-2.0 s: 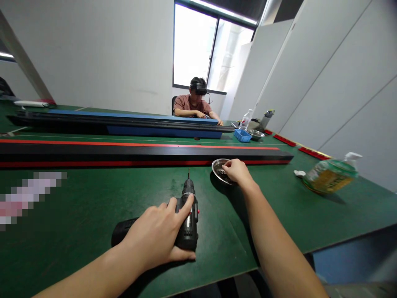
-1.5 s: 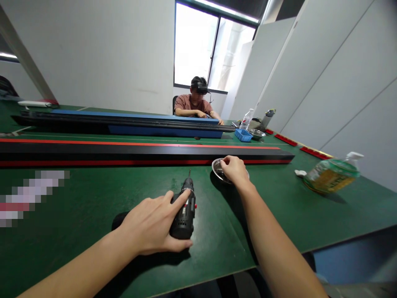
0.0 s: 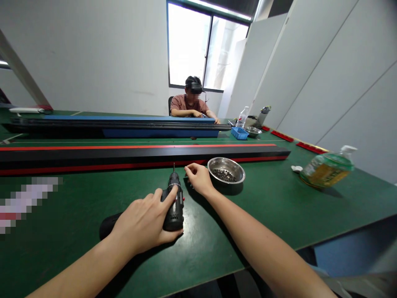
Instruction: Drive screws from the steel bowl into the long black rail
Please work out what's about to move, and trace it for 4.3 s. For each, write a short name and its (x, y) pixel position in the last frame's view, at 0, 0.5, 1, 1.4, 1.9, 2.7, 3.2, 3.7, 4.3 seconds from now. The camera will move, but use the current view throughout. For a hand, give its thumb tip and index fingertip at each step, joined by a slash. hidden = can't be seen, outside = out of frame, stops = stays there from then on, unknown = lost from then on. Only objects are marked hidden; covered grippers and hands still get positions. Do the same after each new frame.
small metal screw: (184, 167) (177, 163) (177, 163) (178, 163) (178, 163) (178, 162) hidden hidden hidden
left hand: (178, 225)/(178, 187) (181, 231)/(180, 187) (182, 236)/(182, 188) (182, 236)/(182, 189) (184, 236)/(183, 188) (184, 233)/(182, 186) (185, 229)/(181, 184) (184, 230)/(181, 184) (176, 234)/(177, 187)
right hand: (185, 168)/(184, 172) (179, 161)/(177, 164) (177, 162)/(176, 167) (179, 161)/(177, 166) (179, 162)/(177, 167) (183, 158)/(179, 162) (203, 151)/(202, 157) (210, 160)/(211, 161) (186, 197)/(183, 197)

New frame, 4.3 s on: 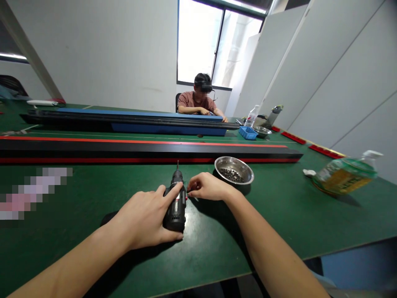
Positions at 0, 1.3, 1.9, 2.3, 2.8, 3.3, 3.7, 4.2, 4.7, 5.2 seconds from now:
black cordless drill: (176, 209) (184, 218) stops
left hand: (181, 231)/(183, 184) (188, 250)/(192, 191) stops
right hand: (191, 195)/(189, 195) (191, 165)/(190, 168) (188, 162)/(187, 164) stops

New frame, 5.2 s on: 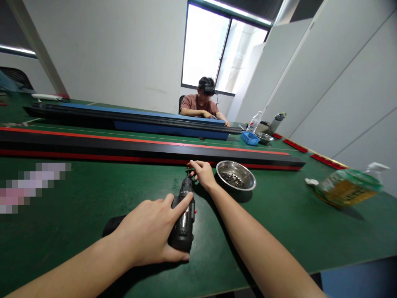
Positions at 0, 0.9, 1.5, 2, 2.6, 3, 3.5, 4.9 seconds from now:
black cordless drill: (183, 222) (183, 222) (183, 222) (182, 222) (183, 222) (183, 222) (183, 222) (183, 207)
left hand: (186, 256)/(192, 194) (185, 256)/(192, 194) (186, 255)/(192, 194) (186, 257)/(192, 195) (186, 255)/(192, 194) (185, 255)/(192, 195) (186, 255)/(192, 195) (189, 233)/(190, 182)

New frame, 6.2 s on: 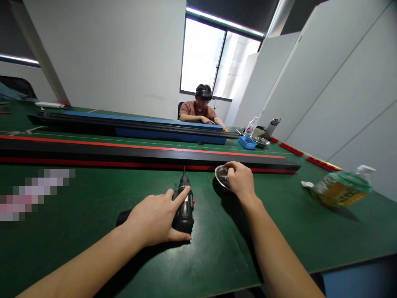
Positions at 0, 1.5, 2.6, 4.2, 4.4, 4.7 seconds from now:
black cordless drill: (184, 211) (183, 211) (181, 220) stops
small metal screw: hidden hidden (195, 165) (186, 169) stops
left hand: (189, 238)/(190, 187) (189, 236)/(190, 187) (184, 248)/(190, 194) stops
right hand: (231, 168)/(224, 167) (230, 181)/(222, 172) (198, 167)/(194, 166) (190, 161)/(185, 166) stops

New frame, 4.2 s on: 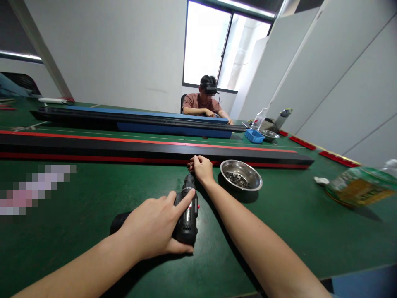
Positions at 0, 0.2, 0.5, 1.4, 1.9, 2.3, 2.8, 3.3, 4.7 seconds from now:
black cordless drill: (187, 218) (187, 217) (187, 217) (187, 217) (188, 208) (187, 210) (187, 209) (185, 214) (185, 214)
left hand: (190, 250)/(194, 191) (190, 250)/(194, 191) (190, 249)/(194, 191) (191, 248)/(194, 191) (194, 237)/(194, 184) (194, 238)/(193, 184) (193, 235)/(193, 184) (189, 241)/(193, 188) (190, 242)/(193, 188)
right hand: (194, 156)/(189, 161) (194, 156)/(189, 161) (194, 156)/(189, 161) (195, 153)/(189, 163) (198, 154)/(191, 161) (204, 153)/(195, 159) (235, 163)/(233, 166) (231, 171)/(229, 178) (233, 170)/(231, 167)

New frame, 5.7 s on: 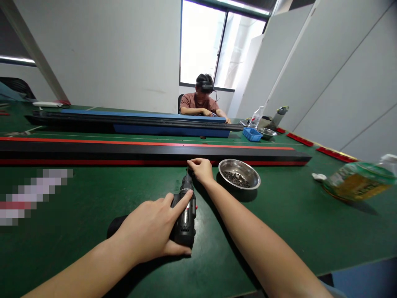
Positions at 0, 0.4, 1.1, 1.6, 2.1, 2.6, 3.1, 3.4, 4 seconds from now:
black cordless drill: (185, 219) (184, 218) (184, 219) (184, 219) (184, 218) (184, 218) (184, 218) (185, 216) (187, 209)
left hand: (187, 250)/(191, 191) (188, 250)/(191, 192) (187, 248)/(191, 192) (188, 249)/(191, 192) (187, 249)/(191, 192) (187, 248)/(191, 192) (187, 248)/(191, 192) (190, 243)/(191, 190) (192, 236)/(192, 185)

